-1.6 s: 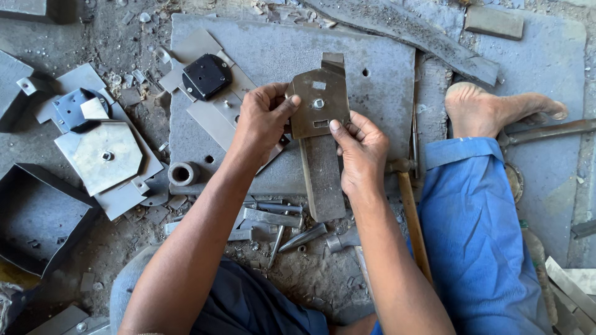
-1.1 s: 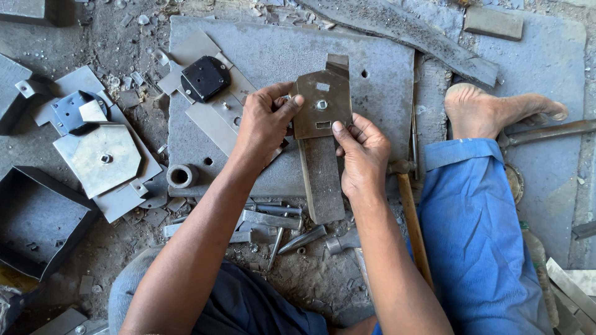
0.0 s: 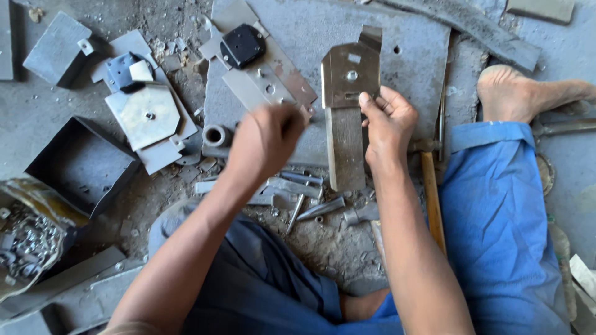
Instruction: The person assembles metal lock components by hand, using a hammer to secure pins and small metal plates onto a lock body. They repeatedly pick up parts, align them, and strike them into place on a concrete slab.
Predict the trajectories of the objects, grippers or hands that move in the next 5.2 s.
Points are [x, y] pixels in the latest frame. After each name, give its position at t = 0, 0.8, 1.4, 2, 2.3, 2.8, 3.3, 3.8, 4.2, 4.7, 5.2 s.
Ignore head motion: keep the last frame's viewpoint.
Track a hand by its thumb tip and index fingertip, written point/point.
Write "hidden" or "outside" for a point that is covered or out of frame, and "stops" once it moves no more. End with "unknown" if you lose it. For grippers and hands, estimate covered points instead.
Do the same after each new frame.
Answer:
slotted octagonal metal plate with bent tab: [351, 75] [359, 76] [361, 74] [362, 67] [366, 68] [360, 80] [362, 78] [366, 78] [368, 76] stops
steel punch with flared head: [300, 178] [295, 113] [291, 48] [322, 64] [323, 61] [325, 73] [327, 71] [315, 27] [351, 70] [360, 83] [360, 82]
ball-peen hammer with pale grey handle: [377, 237] [377, 237] [377, 237] [377, 237] [377, 237] [377, 237] [377, 237] [377, 237] [377, 237] [377, 237] [394, 246]
left hand: [294, 119]/[296, 127] [302, 183]/[307, 172] [302, 64]/[300, 53] [334, 81]/[326, 83] [337, 80]/[330, 78] [332, 95]/[323, 88] [334, 93]/[324, 86] [324, 56]/[329, 44] [355, 88]/[356, 81] [358, 99]/[360, 88] [361, 94]/[364, 80]
right hand: [361, 96]/[369, 87] [365, 98]/[374, 88] [368, 97]/[378, 87] [370, 96]/[382, 84] [377, 95]/[389, 81] [369, 106]/[379, 93] [370, 105]/[379, 93] [373, 107]/[385, 95] [373, 105]/[384, 94] [374, 105]/[385, 93] [395, 259]/[398, 237]

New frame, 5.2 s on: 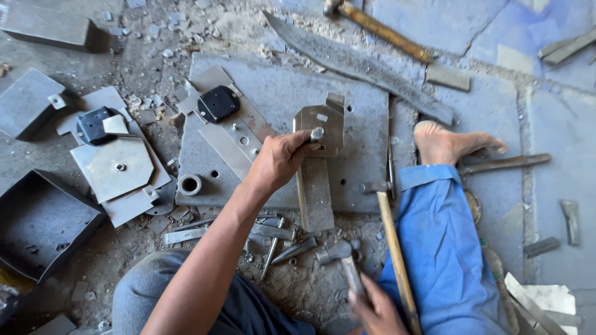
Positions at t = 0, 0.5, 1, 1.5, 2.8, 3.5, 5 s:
steel punch with flared head: [316, 138] [316, 140] [316, 142] [318, 136] hidden [255, 244] [255, 244]
ball-peen hammer with pale grey handle: [352, 277] [526, 257] [407, 204] [384, 188] [346, 188] [352, 175] [361, 287]
small hammer with yellow wooden handle: [393, 240] [393, 240] [393, 240] [393, 240] [393, 240] hidden [373, 191]
left hand: [315, 146]/[317, 134] [316, 146]/[318, 135] [314, 149]/[318, 137] [315, 146]/[316, 132] [296, 119]/[284, 117] [313, 125]/[298, 144] [309, 123]/[296, 143]
right hand: [352, 292]/[352, 270] [466, 264]/[489, 231] [414, 215]/[445, 165] [387, 203]/[410, 155] [346, 216]/[358, 178] [351, 203]/[364, 168] [372, 236]/[387, 200]

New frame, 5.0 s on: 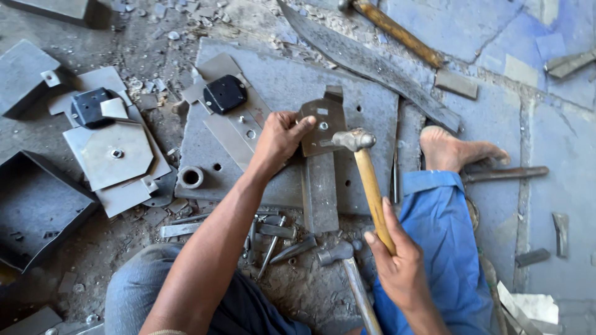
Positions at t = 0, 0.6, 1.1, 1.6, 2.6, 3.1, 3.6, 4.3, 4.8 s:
slotted octagonal metal plate with bent tab: [323, 126] [323, 125] [326, 126] [327, 126] [317, 133] [321, 136] [323, 132] [325, 137] [323, 137]
small hammer with yellow wooden handle: [372, 193] [347, 184] [343, 193] [353, 190] [361, 196] [371, 202] [391, 181] [480, 274] [366, 211]
right hand: [369, 236]/[387, 202] [381, 226]/[378, 210] [359, 231]/[368, 200] [355, 236]/[368, 199] [369, 235]/[377, 205] [376, 243]/[394, 210] [390, 236]/[396, 213] [418, 258]/[410, 246] [381, 241]/[399, 213]

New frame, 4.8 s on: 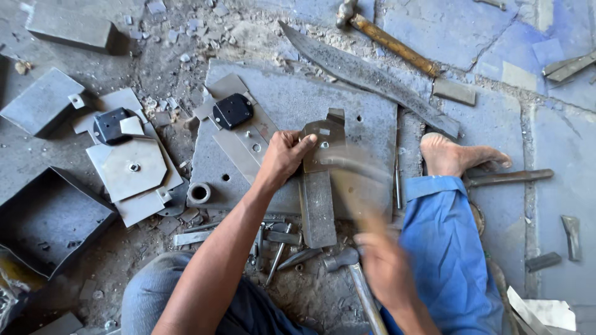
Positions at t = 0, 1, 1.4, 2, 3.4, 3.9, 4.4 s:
slotted octagonal metal plate with bent tab: [324, 145] [322, 144] [326, 144] [324, 145] [307, 126] [295, 153] [230, 130]
small hammer with yellow wooden handle: [365, 212] [364, 201] [353, 203] [447, 201] [370, 264] [363, 273] [349, 249]
rectangular steel anvil block: [318, 205] [318, 205] [318, 205] [318, 205] [318, 205] [318, 205] [289, 202]
left hand: [315, 136]/[304, 154] [313, 133]/[298, 151] [316, 135]/[298, 154] [315, 136]/[296, 154] [289, 122]/[299, 127] [275, 150]/[284, 150] [210, 128]/[205, 118]
right hand: [384, 243]/[400, 214] [367, 236]/[372, 218] [372, 238]/[373, 221] [404, 244]/[408, 221] [370, 296]/[366, 276] [365, 267]/[360, 255] [278, 191]/[312, 160]

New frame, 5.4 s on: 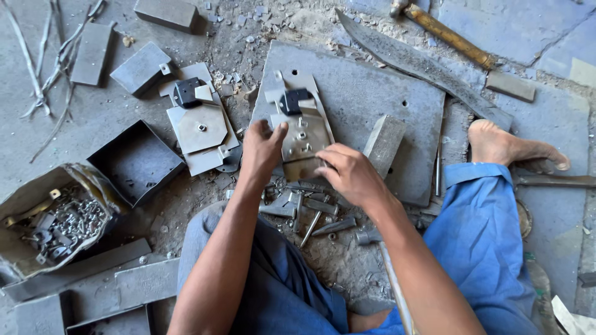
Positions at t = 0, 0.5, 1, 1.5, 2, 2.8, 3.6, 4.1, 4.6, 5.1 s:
slotted octagonal metal plate with bent tab: [302, 136] [272, 192] [210, 259] stops
lock base plate with black housing: [299, 125] [264, 196] [181, 284] [179, 278] [180, 278] [175, 279] [175, 278] [176, 277] [180, 278] [176, 281]
left hand: [284, 124]/[270, 125] [258, 182]/[257, 173] [194, 260]/[179, 236] [194, 265]/[178, 235] [194, 271]/[178, 238] [188, 266]/[179, 267] [193, 278]/[182, 269] [194, 277]/[183, 268] [190, 271]/[180, 270] [186, 269]/[183, 268]
right hand: [318, 171]/[318, 158] [299, 216]/[309, 186] [226, 249]/[226, 239] [224, 245]/[227, 237] [228, 242]/[229, 240] [226, 251]/[225, 241] [225, 239]/[227, 238] [226, 239]/[228, 237] [228, 248]/[230, 240] [227, 249]/[230, 239]

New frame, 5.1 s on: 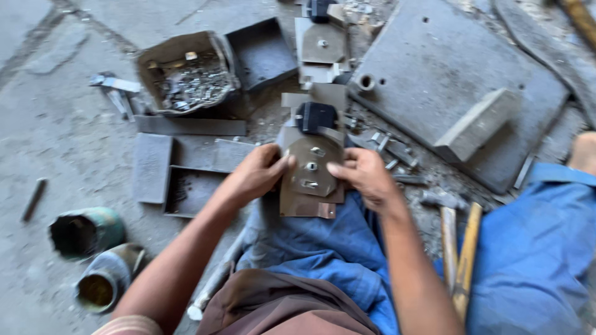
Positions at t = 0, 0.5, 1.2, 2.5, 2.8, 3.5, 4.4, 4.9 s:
right hand: [331, 163]/[330, 160] [335, 161]/[332, 159] [325, 156]/[323, 159] [445, 221]/[440, 204] outside outside outside outside

